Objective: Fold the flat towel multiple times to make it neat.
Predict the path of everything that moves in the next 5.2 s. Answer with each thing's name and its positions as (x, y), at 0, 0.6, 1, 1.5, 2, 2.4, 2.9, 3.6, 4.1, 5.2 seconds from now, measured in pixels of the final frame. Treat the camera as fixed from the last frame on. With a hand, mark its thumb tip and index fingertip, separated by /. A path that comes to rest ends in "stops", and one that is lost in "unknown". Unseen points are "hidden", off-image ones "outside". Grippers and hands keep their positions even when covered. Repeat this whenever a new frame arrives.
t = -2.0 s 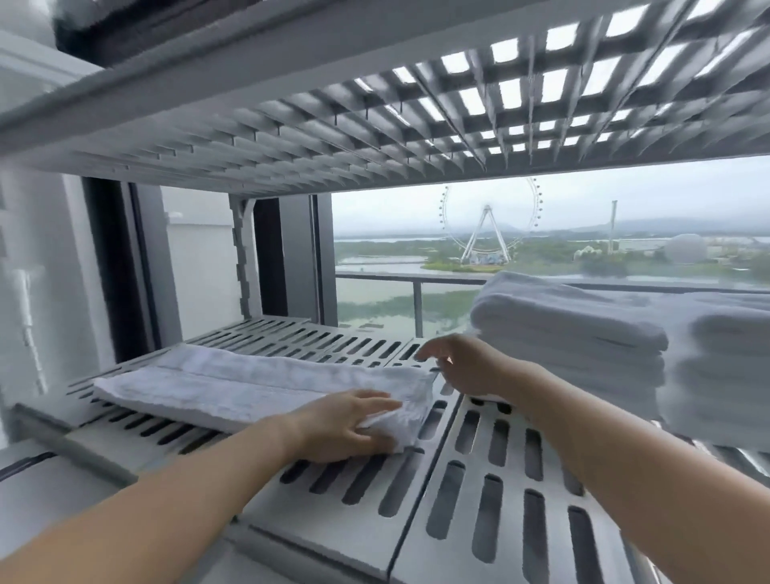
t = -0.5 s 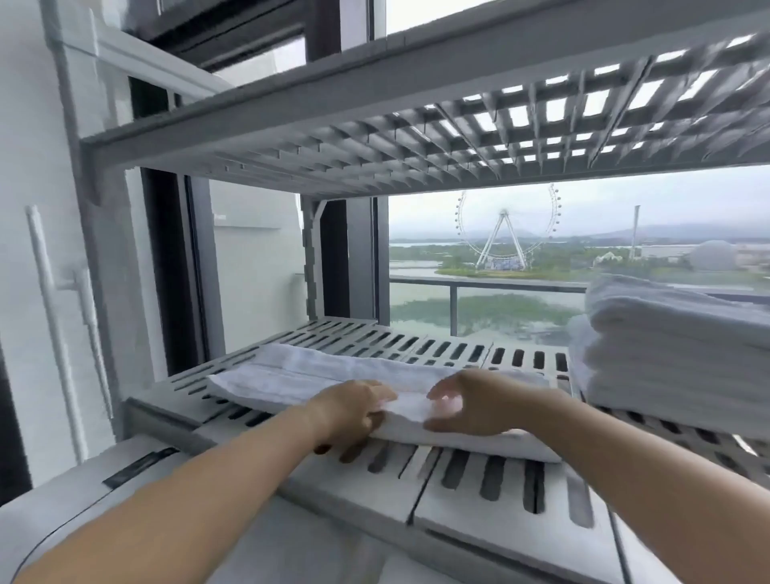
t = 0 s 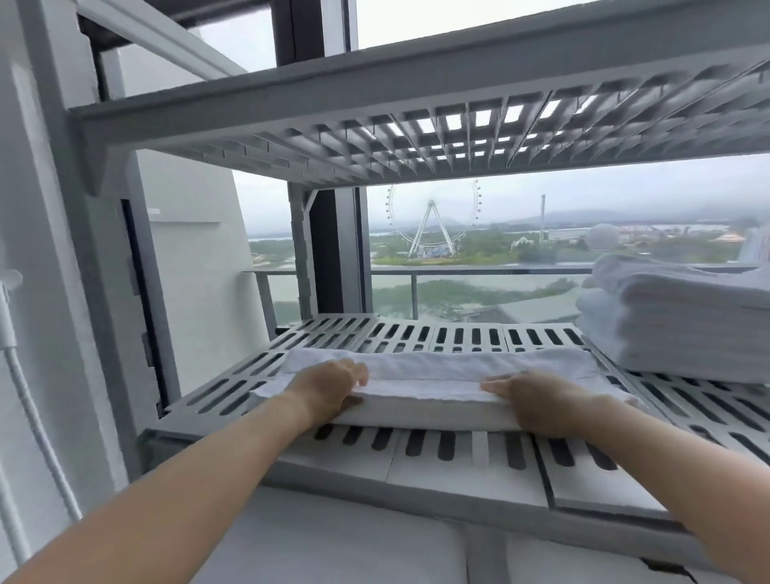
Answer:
left hand: (345, 383)/(362, 378) (321, 389)/(364, 372) (335, 378)/(355, 366) (350, 307)/(374, 305) (337, 318)/(369, 318) (321, 341)/(359, 352) (331, 368)/(369, 352) (342, 389)/(369, 371) (339, 395)/(340, 394) (378, 402)/(382, 387)
right hand: (516, 396)/(480, 383) (511, 394)/(481, 381) (511, 380)/(487, 374) (511, 308)/(500, 310) (517, 309)/(500, 310) (553, 337)/(523, 339) (539, 379)/(506, 361) (555, 390)/(510, 373) (524, 399)/(529, 392) (488, 392)/(476, 384)

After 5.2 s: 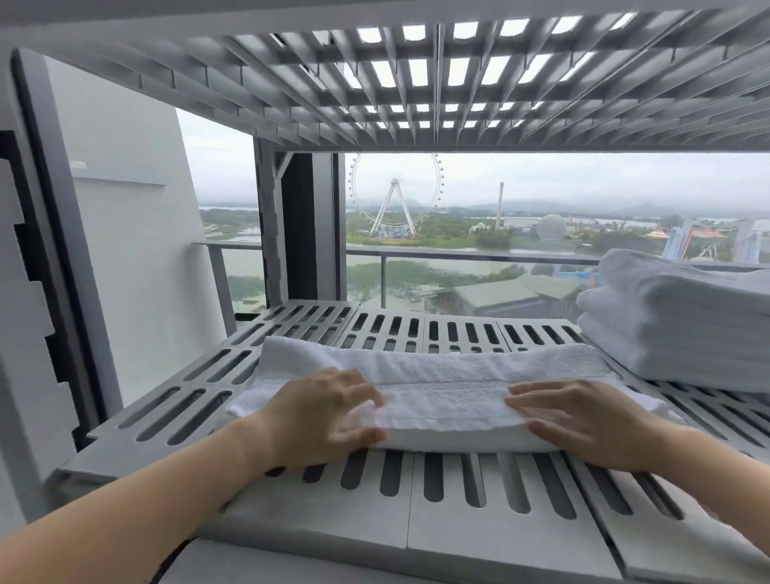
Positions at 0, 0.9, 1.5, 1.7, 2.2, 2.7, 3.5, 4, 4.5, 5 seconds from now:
white towel: (439, 396) (433, 399) (424, 401) (425, 401) (434, 401) (445, 386) (433, 392) (436, 387) stops
left hand: (387, 427)/(384, 401) (362, 380)/(355, 348) (392, 449)/(406, 394) (389, 443)/(405, 392) (324, 395)/(393, 378) (337, 302)/(372, 304) (361, 363)/(366, 365) (358, 366)/(342, 362) (362, 365)/(356, 366) (400, 373)/(415, 359)
right hand: (525, 416)/(497, 399) (441, 369)/(450, 350) (432, 438)/(422, 386) (460, 442)/(448, 389) (567, 386)/(515, 357) (520, 299)/(503, 302) (497, 371)/(499, 373) (512, 369)/(538, 369) (505, 367)/(518, 367) (483, 372)/(470, 361)

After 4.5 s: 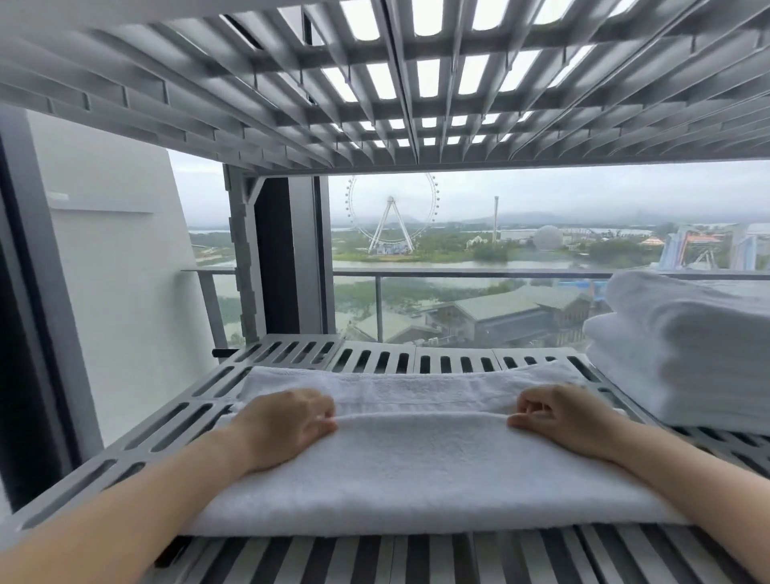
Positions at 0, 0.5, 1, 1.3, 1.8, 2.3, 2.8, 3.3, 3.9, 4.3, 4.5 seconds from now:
white towel: (421, 443) (422, 444) (419, 456) (418, 450) (419, 439) (429, 439) (425, 464) (413, 456) (411, 465) (415, 473) (406, 480)
left hand: (337, 422)/(331, 421) (380, 434)/(398, 412) (388, 471)/(405, 423) (371, 425)/(380, 421) (347, 401)/(358, 397) (318, 369)/(352, 368) (284, 418)/(317, 423) (248, 385)/(287, 379) (236, 475)/(270, 478) (231, 461)/(255, 463) (235, 511)/(247, 484)
right hand: (506, 418)/(521, 417) (480, 427)/(464, 413) (472, 450)/(456, 415) (504, 411)/(481, 409) (499, 394)/(472, 385) (515, 381)/(502, 375) (554, 420)/(551, 420) (477, 445)/(463, 407) (523, 448)/(481, 418) (536, 475)/(505, 445) (527, 486)/(486, 457)

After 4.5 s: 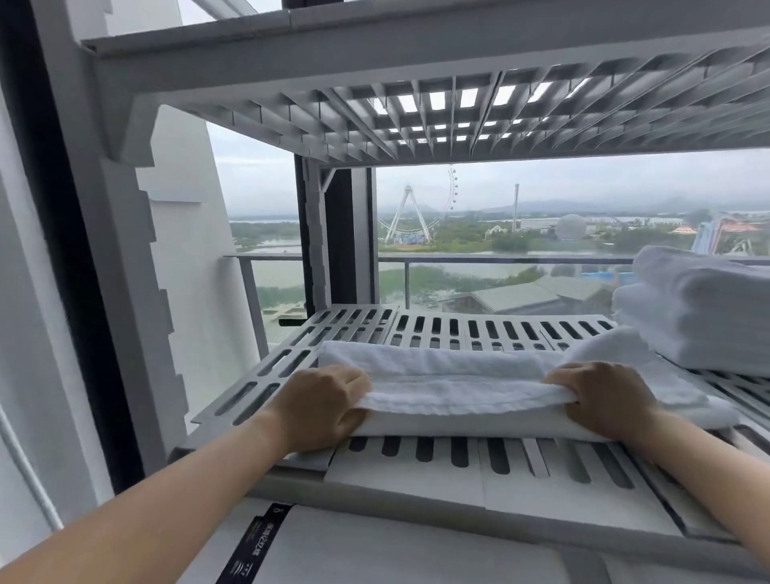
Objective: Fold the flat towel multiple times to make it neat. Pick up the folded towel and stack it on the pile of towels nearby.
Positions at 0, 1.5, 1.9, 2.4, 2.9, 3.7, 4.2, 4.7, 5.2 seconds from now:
white towel: (481, 391) (486, 391) (479, 392) (487, 393) (513, 389) (549, 390) (533, 387) (496, 388) (484, 393)
left hand: (366, 404)/(367, 391) (594, 375)/(586, 380) (612, 396)/(588, 361) (645, 431)/(608, 371) (678, 412)/(649, 369) (698, 369)/(674, 385) (706, 380)/(696, 361) (554, 352)/(550, 339) (491, 373)/(464, 348)
right hand: (571, 400)/(538, 383) (659, 410)/(616, 388) (595, 365)/(579, 378) (632, 355)/(596, 351) (689, 382)/(659, 367) (711, 400)/(703, 397) (677, 372)/(646, 361) (600, 346)/(566, 342) (547, 361)/(546, 347)

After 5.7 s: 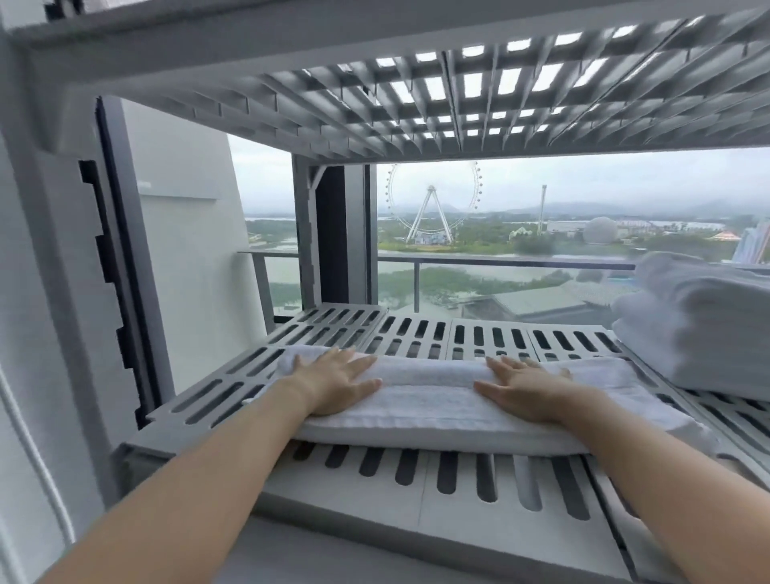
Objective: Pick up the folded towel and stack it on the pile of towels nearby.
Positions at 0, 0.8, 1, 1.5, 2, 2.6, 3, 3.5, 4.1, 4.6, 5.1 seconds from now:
white towel: (451, 402) (428, 406) (438, 401) (458, 352) (573, 401) (595, 395) (597, 395) (580, 391) (570, 395) (564, 395) (559, 404)
left hand: (379, 381)/(373, 352) (246, 393)/(283, 375) (242, 401)/(282, 368) (449, 326)/(436, 281) (593, 434)/(584, 349) (549, 412)/(554, 355) (527, 431)/(519, 352) (508, 399)/(516, 352) (481, 407)/(519, 369) (484, 390)/(525, 356) (544, 352)/(546, 345)
right hand: (472, 384)/(481, 356) (261, 426)/(297, 397) (270, 386)/(297, 389) (513, 276)/(508, 295) (601, 341)/(613, 360) (616, 346)/(629, 346) (610, 355)/(621, 363) (567, 417)/(548, 364) (591, 405)/(558, 389) (567, 408)/(538, 368) (555, 354)/(545, 348)

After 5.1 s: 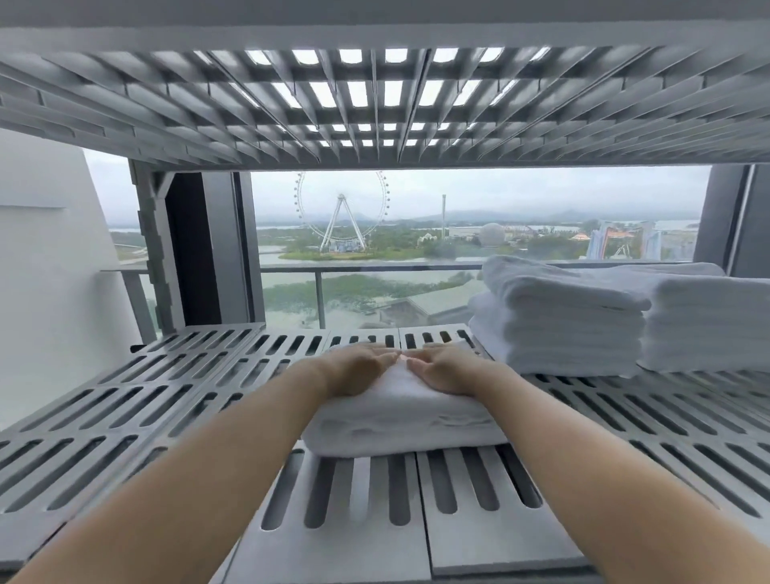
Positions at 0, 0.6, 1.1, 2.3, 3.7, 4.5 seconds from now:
white towel: (401, 407) (407, 406) (411, 395) (404, 387) (450, 379) (473, 385)
left hand: (393, 357)/(400, 349) (392, 375)/(401, 356) (449, 419)/(454, 385) (366, 438)/(398, 378) (377, 430)/(396, 365) (433, 401)/(450, 363)
right hand: (405, 357)/(402, 352) (455, 359)/(444, 354) (469, 412)/(457, 383) (457, 411)/(417, 367) (543, 386)/(490, 364) (503, 409)/(489, 360)

